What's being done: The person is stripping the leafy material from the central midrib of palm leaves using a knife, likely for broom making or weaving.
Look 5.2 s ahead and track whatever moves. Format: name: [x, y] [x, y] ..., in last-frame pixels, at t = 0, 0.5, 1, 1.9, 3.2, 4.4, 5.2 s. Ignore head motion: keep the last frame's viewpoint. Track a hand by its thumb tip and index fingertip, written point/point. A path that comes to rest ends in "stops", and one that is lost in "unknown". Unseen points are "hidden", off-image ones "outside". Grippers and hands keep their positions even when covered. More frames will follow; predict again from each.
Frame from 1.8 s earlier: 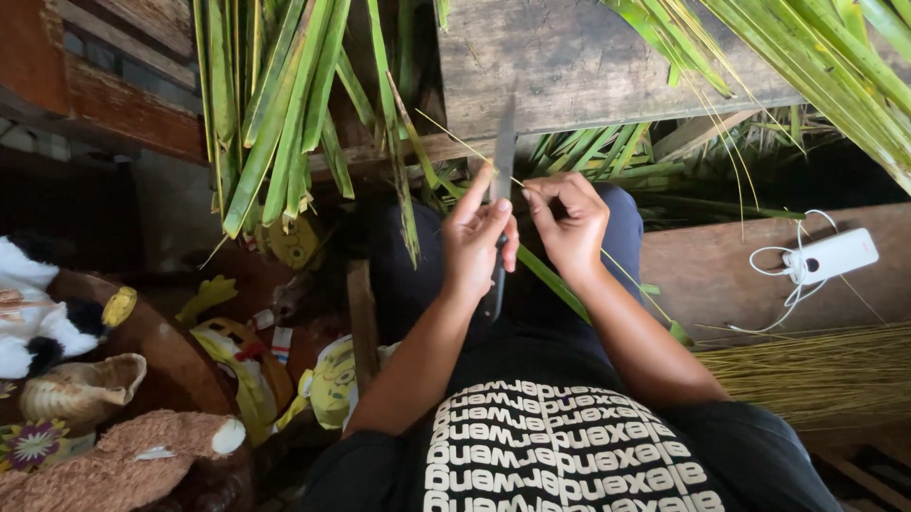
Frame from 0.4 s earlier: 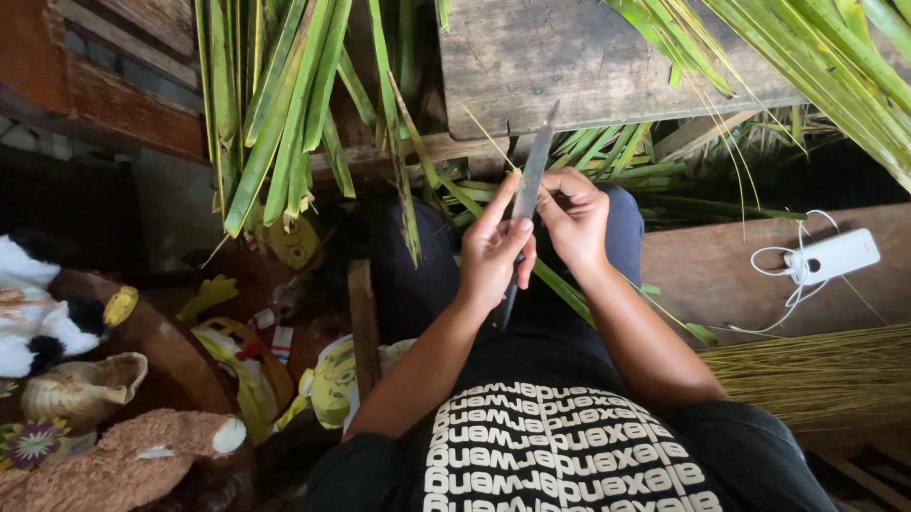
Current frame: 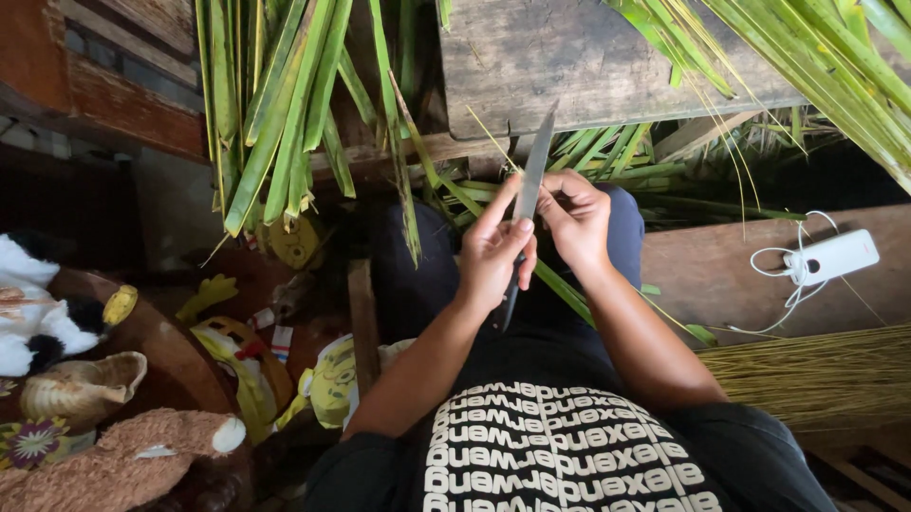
black-handled knife: [525, 210] [494, 196] [465, 184] [535, 213] [506, 205] [482, 197] [534, 224]
palm leaf midrib: [558, 205] [563, 227] [572, 230] [514, 186] [499, 178] [495, 169] [487, 167]
left hand: [529, 224]/[512, 174] [499, 203]/[477, 156] [466, 186]/[438, 143] [538, 222]/[528, 176] [506, 214]/[487, 170] [484, 205]/[456, 158] [536, 234]/[528, 185]
right hand: [533, 187]/[534, 194] [527, 201]/[527, 203] [529, 196]/[531, 196] [537, 205]/[533, 204] stops

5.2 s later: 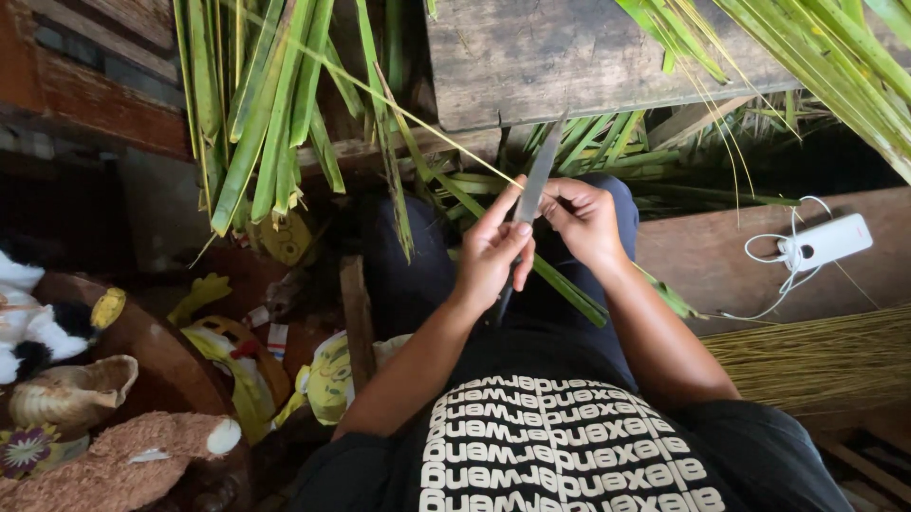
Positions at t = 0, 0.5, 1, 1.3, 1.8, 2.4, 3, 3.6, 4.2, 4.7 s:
black-handled knife: [525, 216] [498, 207] [510, 208] [484, 192] [507, 202] [524, 215] [497, 199] [508, 206] [458, 185] [455, 180]
palm leaf midrib: [477, 159] [476, 165] [469, 154] [467, 156] [463, 151] [461, 150] [455, 150] [455, 151] [453, 152] [427, 150]
left hand: [528, 226]/[518, 177] [496, 207]/[490, 165] [511, 218]/[502, 171] [486, 202]/[471, 158] [509, 213]/[495, 158] [524, 228]/[520, 175] [499, 209]/[491, 164] [508, 211]/[502, 165] [460, 187]/[437, 145] [457, 187]/[438, 145]
right hand: [536, 198]/[531, 198] [531, 201]/[525, 200] [536, 201]/[528, 199] [540, 205]/[534, 201] [536, 202]/[525, 201] [538, 205]/[529, 201] [534, 213]/[527, 207] [531, 208]/[524, 202] [537, 204]/[530, 198] [535, 220]/[530, 217]

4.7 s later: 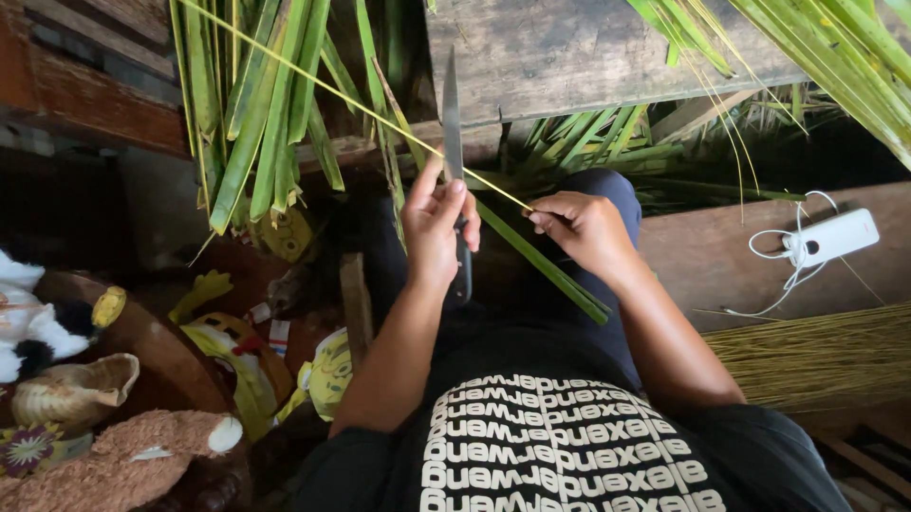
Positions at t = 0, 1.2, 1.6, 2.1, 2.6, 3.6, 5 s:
black-handled knife: [455, 178] [452, 178] [447, 179] [496, 207] [498, 209] [484, 189] [452, 195]
palm leaf midrib: [427, 148] [423, 140] [420, 141] [435, 146] [433, 148] [433, 112] [518, 86]
left hand: [457, 185]/[439, 142] [453, 184]/[439, 152] [447, 184]/[433, 150] [500, 209]/[485, 170] [500, 206]/[487, 174] [488, 197]/[472, 158] [456, 208]/[437, 177]
right hand: [536, 218]/[531, 215] [532, 236]/[528, 229] [533, 245]/[530, 237] [530, 210]/[528, 200] [539, 208]/[531, 203] [530, 224]/[525, 222] [567, 195]/[562, 198]

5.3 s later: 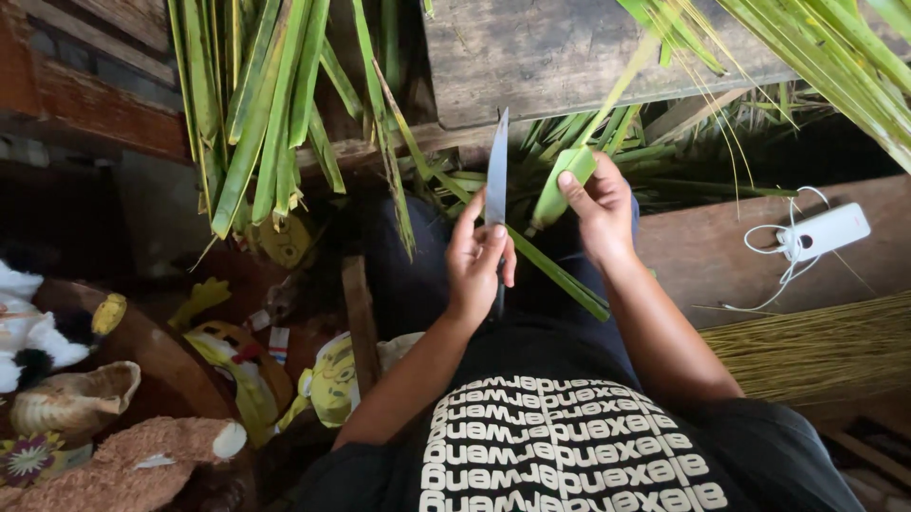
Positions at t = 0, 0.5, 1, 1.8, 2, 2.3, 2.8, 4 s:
black-handled knife: [495, 213] [521, 214] [496, 201] [517, 216] [519, 215] [518, 215] [506, 207] [484, 198]
palm leaf midrib: [633, 68] [689, 229] [673, 278] [630, 292] [622, 282] [621, 281] [622, 273] [648, 281]
left hand: [502, 228]/[485, 188] [522, 228]/[501, 178] [501, 208]/[501, 188] [520, 220]/[495, 165] [521, 226]/[505, 170] [520, 225]/[505, 169] [511, 210]/[503, 169] [493, 202]/[461, 143]
right hand: [564, 173]/[565, 166] [542, 185]/[557, 189] [538, 239]/[535, 248] [538, 202]/[531, 196] [537, 200]/[530, 190] [535, 199]/[529, 191] [537, 204]/[529, 196] [540, 219]/[532, 217]

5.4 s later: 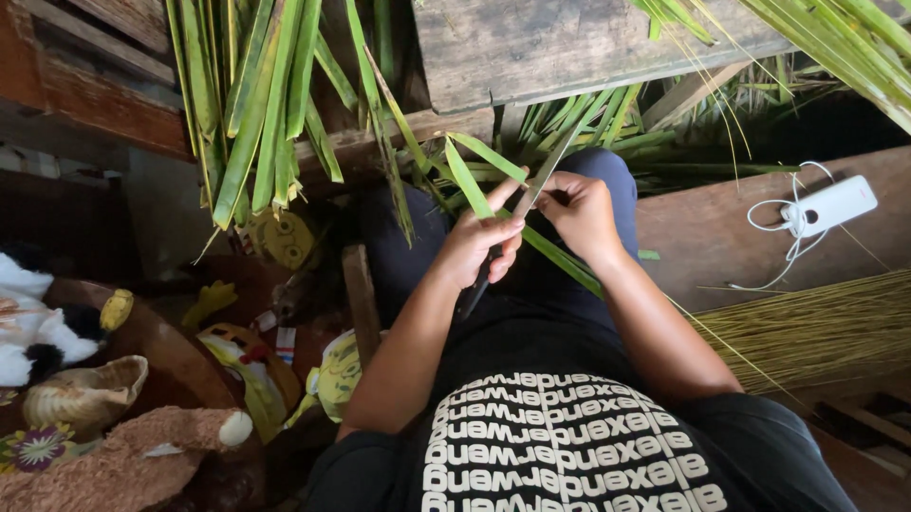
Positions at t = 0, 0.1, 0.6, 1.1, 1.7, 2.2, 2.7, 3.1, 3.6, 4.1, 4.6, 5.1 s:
black-handled knife: [520, 213] [518, 212] [505, 202] [465, 188] [463, 178] [468, 193] [460, 208] [474, 223] [475, 201] [476, 210] [521, 221] [519, 225]
palm leaf midrib: [633, 270] [629, 270] [626, 270] [639, 280] [651, 285] [654, 270] [653, 262] [660, 275] [660, 271] [669, 273] [643, 269] [626, 258]
left hand: [524, 222]/[520, 174] [522, 221]/[515, 175] [510, 205]/[507, 173] [476, 181]/[479, 178] [469, 192]/[446, 142] [469, 192]/[451, 154] [451, 165]/[446, 193] [464, 196]/[490, 171] [473, 191]/[467, 160] [481, 199]/[476, 183] [520, 226]/[514, 182] [523, 226]/[517, 177]
right hand: [541, 201]/[532, 198] [538, 201]/[529, 199] [532, 199]/[523, 198] [534, 207]/[522, 199] [532, 210]/[524, 200] [540, 203]/[529, 196] [551, 204]/[542, 197] [549, 204]/[538, 197] [543, 217]/[533, 211] [559, 219]/[550, 212] [539, 204]/[526, 199] [539, 208]/[526, 202]

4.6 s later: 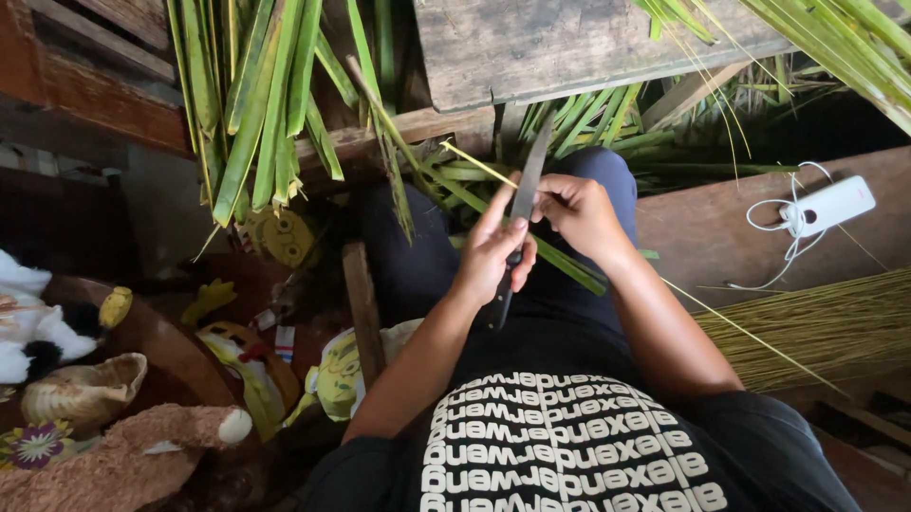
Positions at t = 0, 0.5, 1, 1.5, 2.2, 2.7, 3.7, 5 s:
black-handled knife: [521, 218] [519, 222] [508, 211] [476, 197] [452, 187] [472, 192] [504, 209] [488, 184]
palm leaf midrib: [643, 266] [626, 255] [625, 257] [632, 265] [633, 268] [628, 272] [612, 259] [635, 258]
left hand: [520, 222]/[514, 178] [523, 223]/[517, 174] [509, 212]/[500, 164] [477, 189]/[467, 146] [452, 182]/[440, 146] [474, 193]/[463, 154] [506, 209]/[501, 167] [491, 179]/[483, 142]

